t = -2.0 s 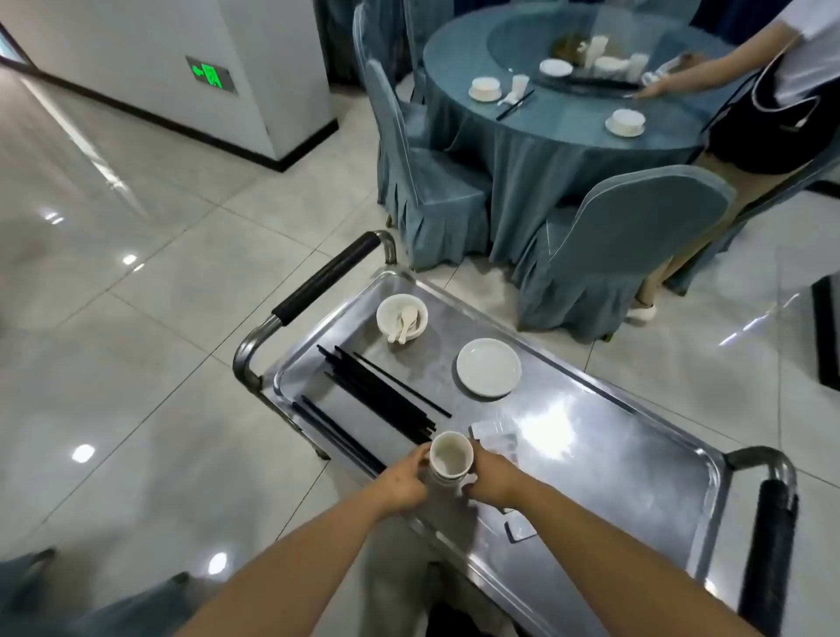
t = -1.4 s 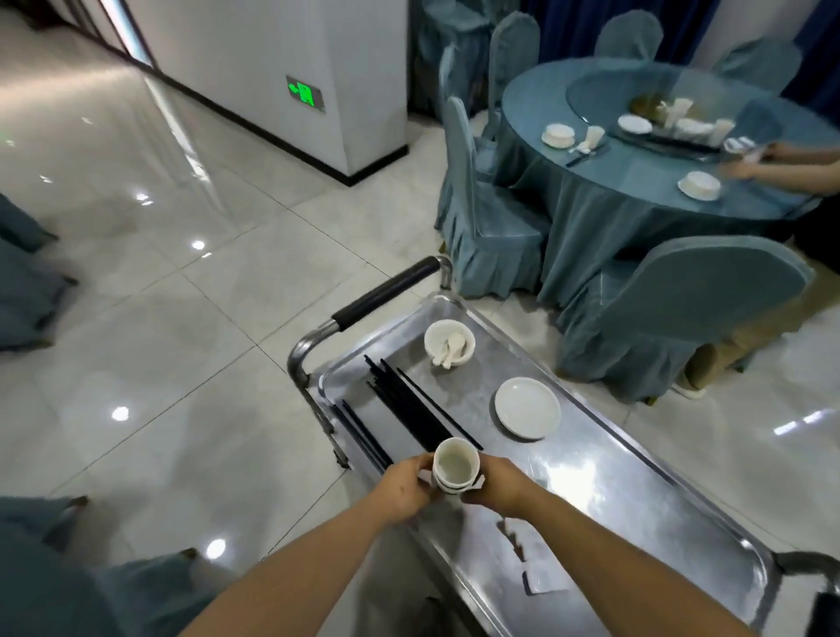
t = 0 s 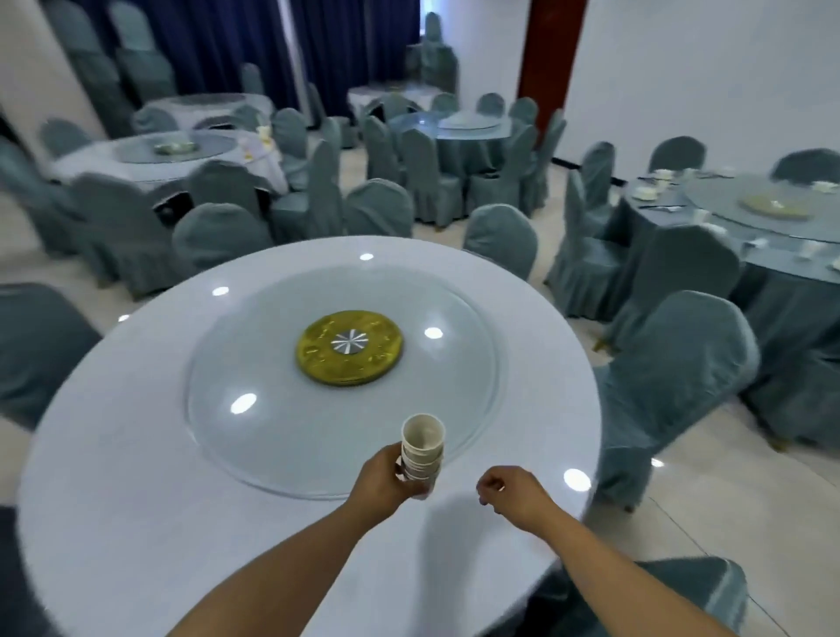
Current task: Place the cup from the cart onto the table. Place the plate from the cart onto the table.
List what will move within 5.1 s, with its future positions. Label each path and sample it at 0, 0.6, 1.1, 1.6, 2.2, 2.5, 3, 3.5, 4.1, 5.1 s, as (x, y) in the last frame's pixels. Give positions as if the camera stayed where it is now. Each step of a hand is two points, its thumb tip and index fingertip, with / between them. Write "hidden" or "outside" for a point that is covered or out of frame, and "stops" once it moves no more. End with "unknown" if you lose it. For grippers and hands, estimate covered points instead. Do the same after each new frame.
stack of white cups: (421, 447) (275, 416) (248, 428) stops
left hand: (430, 492)/(422, 462) (293, 448)/(283, 431) (267, 449)/(255, 437) (272, 473)/(256, 470) (521, 587)/(513, 564) outside outside unknown
right hand: (492, 491)/(481, 501) (419, 455)/(413, 465) (405, 461)/(397, 468) (430, 464)/(414, 466) outside outside unknown

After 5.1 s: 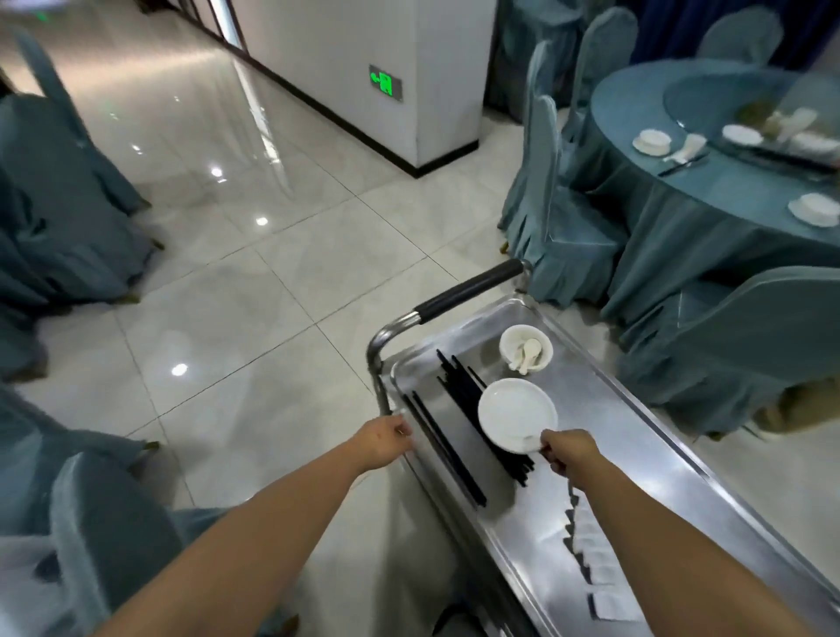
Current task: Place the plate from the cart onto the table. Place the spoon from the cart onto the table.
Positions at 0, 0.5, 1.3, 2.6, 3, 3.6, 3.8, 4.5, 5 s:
white plate: (517, 415) (163, 503) outside outside stops
left hand: (411, 442)/(411, 440) (99, 539)/(117, 547) outside outside outside (31, 622)/outside (162, 525)/(173, 544) (351, 438)/(347, 453) (407, 383)/(404, 394)
right hand: (546, 447)/(545, 451) (218, 502)/(215, 508) outside outside outside (169, 508)/(189, 510) (279, 454)/(293, 462) (484, 462)/(490, 485) (525, 395)/(522, 408)

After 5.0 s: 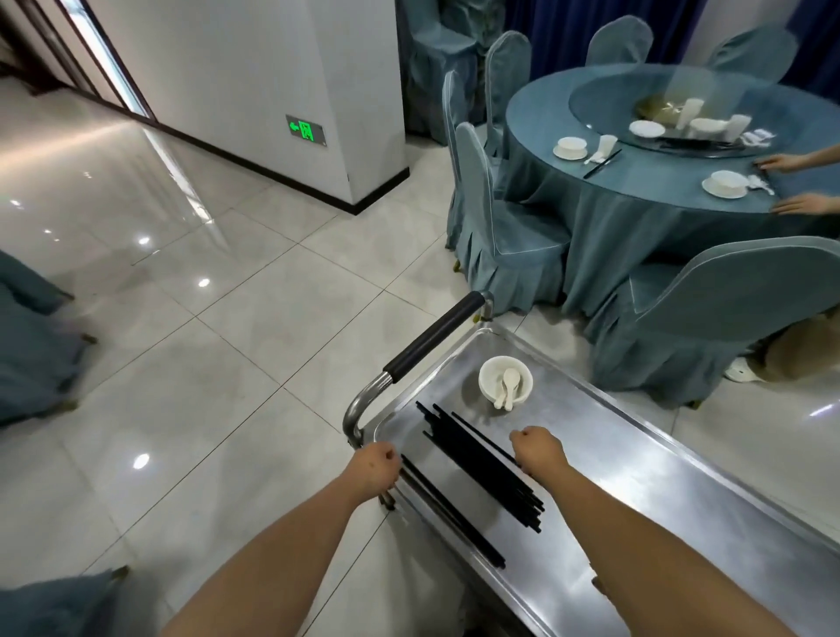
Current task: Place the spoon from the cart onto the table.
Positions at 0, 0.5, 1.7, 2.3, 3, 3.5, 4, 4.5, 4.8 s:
bunch of white spoons: (507, 387) (507, 387) (387, 396) outside outside outside hidden outside outside
left hand: (394, 458)/(394, 471) (406, 453)/(408, 467) (356, 464)/(363, 476) outside outside outside outside unknown
right hand: (519, 439)/(520, 455) (508, 402)/(497, 410) (402, 407)/(396, 418) outside outside outside outside outside outside

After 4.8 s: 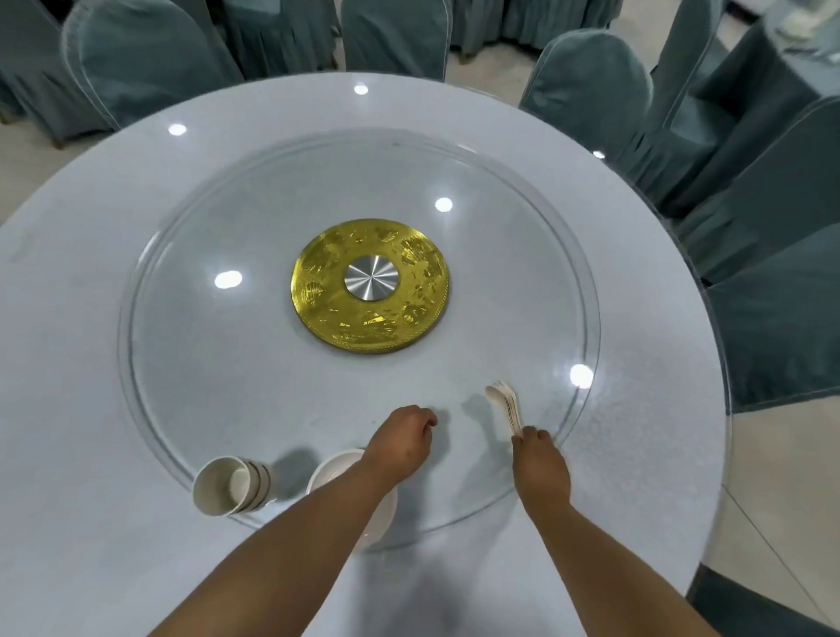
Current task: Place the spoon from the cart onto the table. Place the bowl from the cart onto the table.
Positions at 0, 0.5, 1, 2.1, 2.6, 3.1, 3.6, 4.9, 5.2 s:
white bowl: hidden hidden hidden hidden hidden hidden outside outside (701, 560)
left hand: (422, 422)/(432, 419) (464, 438)/(471, 435) (727, 610)/(726, 612) outside outside outside outside (695, 635)/(689, 633) (580, 596)/(575, 593)
right hand: (523, 439)/(524, 443) (558, 452)/(560, 457) outside outside unknown

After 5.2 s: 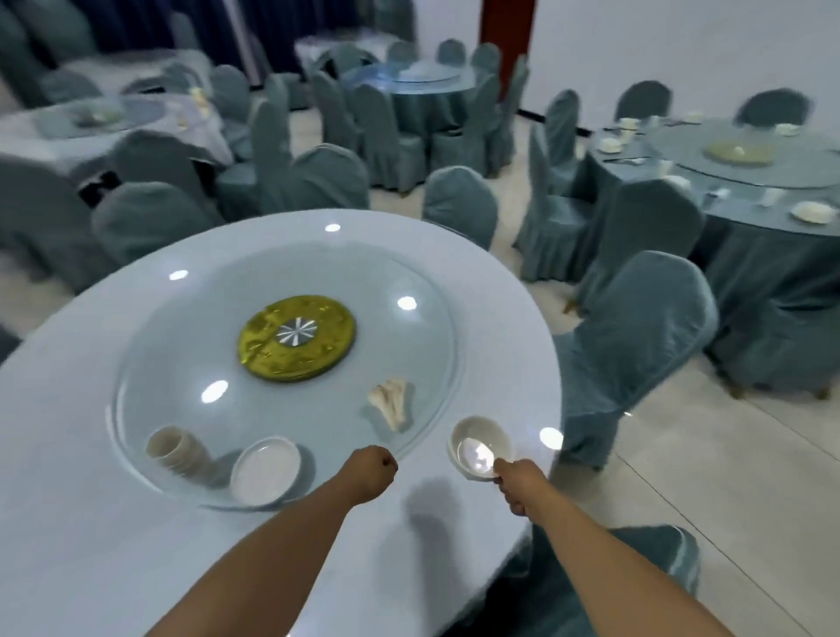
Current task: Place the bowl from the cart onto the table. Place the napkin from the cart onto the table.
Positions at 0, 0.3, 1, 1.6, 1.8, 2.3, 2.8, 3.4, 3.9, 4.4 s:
white bowl: (480, 447) (405, 437) (348, 430) (345, 424) (345, 424) (345, 424) hidden hidden hidden hidden
left hand: (389, 467)/(393, 474) (327, 481)/(336, 487) (283, 451)/(297, 455) (337, 444)/(343, 453) (392, 479)/(394, 486) outside outside outside outside outside
right hand: (501, 471)/(499, 484) (426, 454)/(425, 467) (360, 441)/(360, 454) (407, 466)/(406, 475) (489, 520)/(484, 526) outside outside outside outside outside

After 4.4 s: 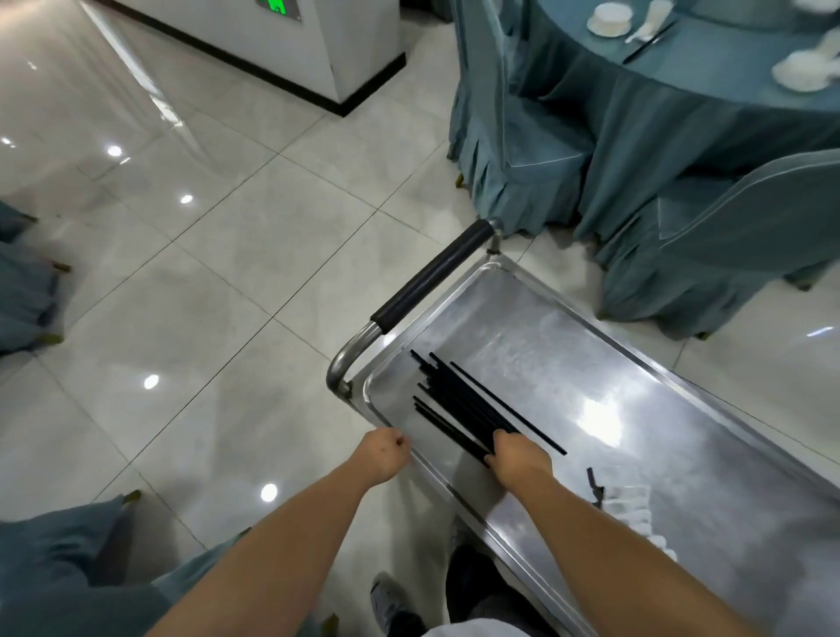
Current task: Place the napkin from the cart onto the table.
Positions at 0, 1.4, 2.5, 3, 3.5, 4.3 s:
bunch of white napkin packets: (627, 507) (638, 501) (643, 521) (577, 488) (356, 528) outside
bunch of white napkin packets: (660, 546) (639, 543) (665, 559) (631, 534) (444, 522) outside
left hand: (403, 444)/(403, 459) (624, 508)/(629, 467) (637, 535)/(623, 492) (582, 505)/(550, 469) (384, 526)/(366, 516) outside
right hand: (490, 452)/(501, 446) (644, 529)/(692, 561) (670, 592)/(687, 548) (622, 543)/(647, 525) (432, 521)/(439, 519) outside

